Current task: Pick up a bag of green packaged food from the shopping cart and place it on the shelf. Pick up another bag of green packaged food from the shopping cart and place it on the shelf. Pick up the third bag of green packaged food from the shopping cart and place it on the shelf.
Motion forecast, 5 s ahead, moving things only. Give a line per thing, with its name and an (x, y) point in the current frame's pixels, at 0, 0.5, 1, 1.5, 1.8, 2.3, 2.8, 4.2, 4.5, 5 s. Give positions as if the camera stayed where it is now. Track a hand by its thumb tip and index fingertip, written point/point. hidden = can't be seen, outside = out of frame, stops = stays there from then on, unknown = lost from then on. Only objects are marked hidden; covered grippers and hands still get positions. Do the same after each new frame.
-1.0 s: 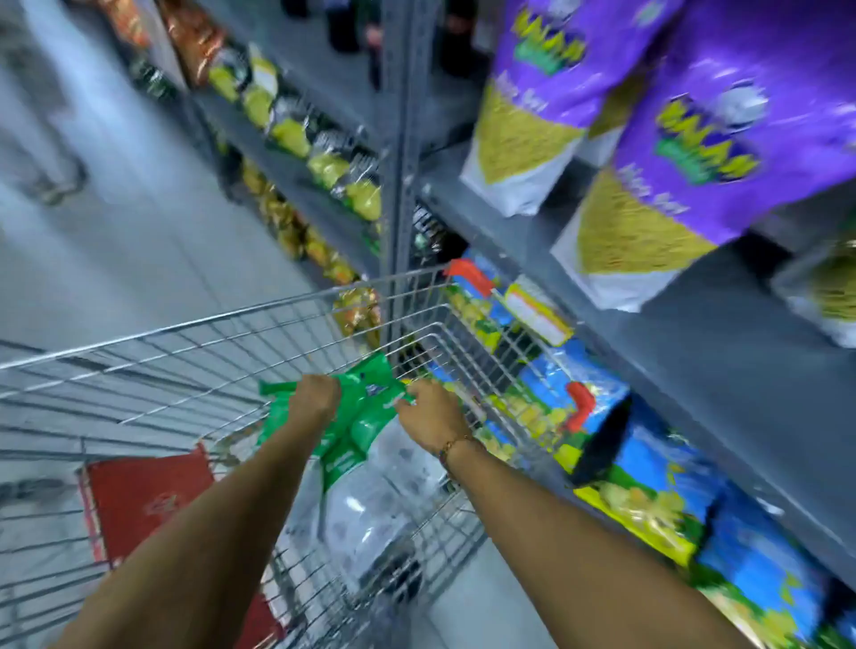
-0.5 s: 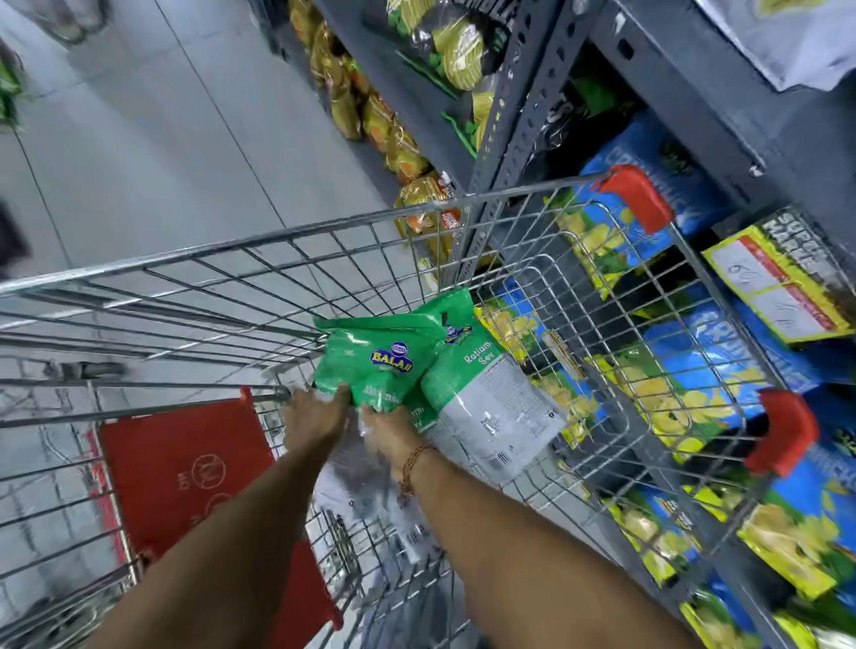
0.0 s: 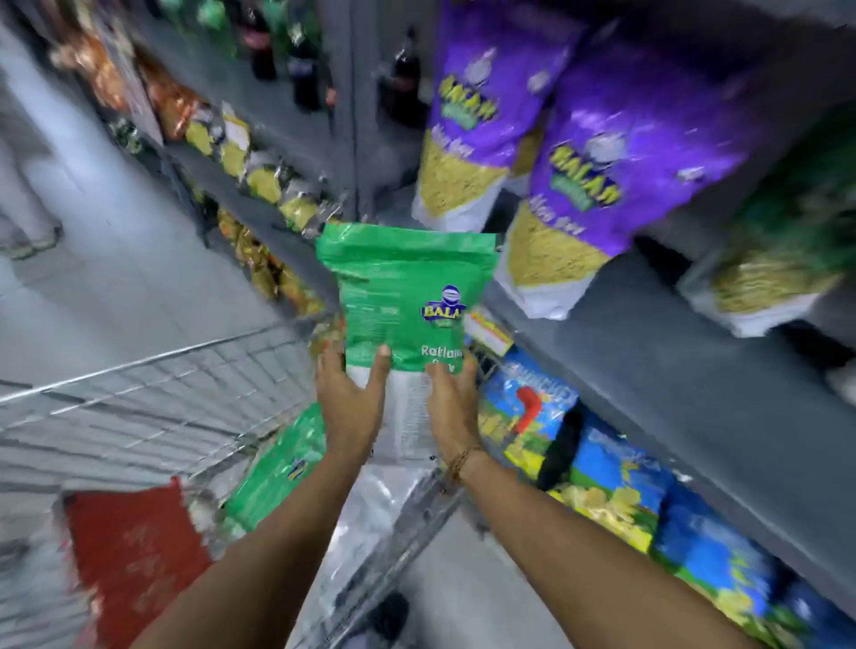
green Balaji Ratlami Sev bag: (405, 337) (827, 321) (798, 305) stops
green Balaji Ratlami Sev bag: (360, 430) (360, 430) (360, 430) (360, 430) (360, 430) (355, 438) (510, 334) outside outside outside
left hand: (384, 346)/(362, 344) (728, 304)/(719, 309) (729, 289)/(689, 309) (646, 305)/(639, 317) (330, 397)/(338, 414) (357, 461)/(356, 461) (486, 375)/(454, 347) outside (803, 432)/(757, 452) (291, 499)/(304, 517)
right hand: (426, 363)/(443, 342) (808, 373)/(833, 341) (852, 385)/(814, 368) (751, 386)/(712, 386) (402, 383)/(403, 385) (388, 433)/(391, 430) (545, 379)/(536, 370) outside outside (309, 464)/(321, 462)

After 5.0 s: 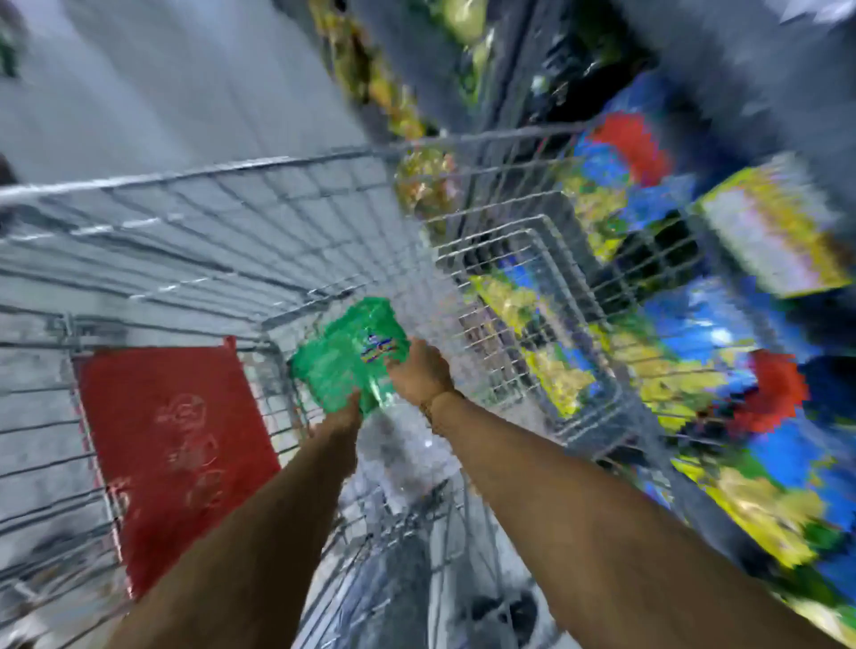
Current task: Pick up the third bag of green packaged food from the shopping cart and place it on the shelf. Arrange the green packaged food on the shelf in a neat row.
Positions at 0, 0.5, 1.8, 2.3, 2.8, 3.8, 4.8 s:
green Balaji Ratlami Sev bag: (374, 395) (415, 339) hidden hidden hidden hidden hidden
left hand: (362, 393)/(375, 417) (414, 348)/(396, 357) unknown
right hand: (389, 361)/(403, 356) (477, 348)/(486, 331) unknown

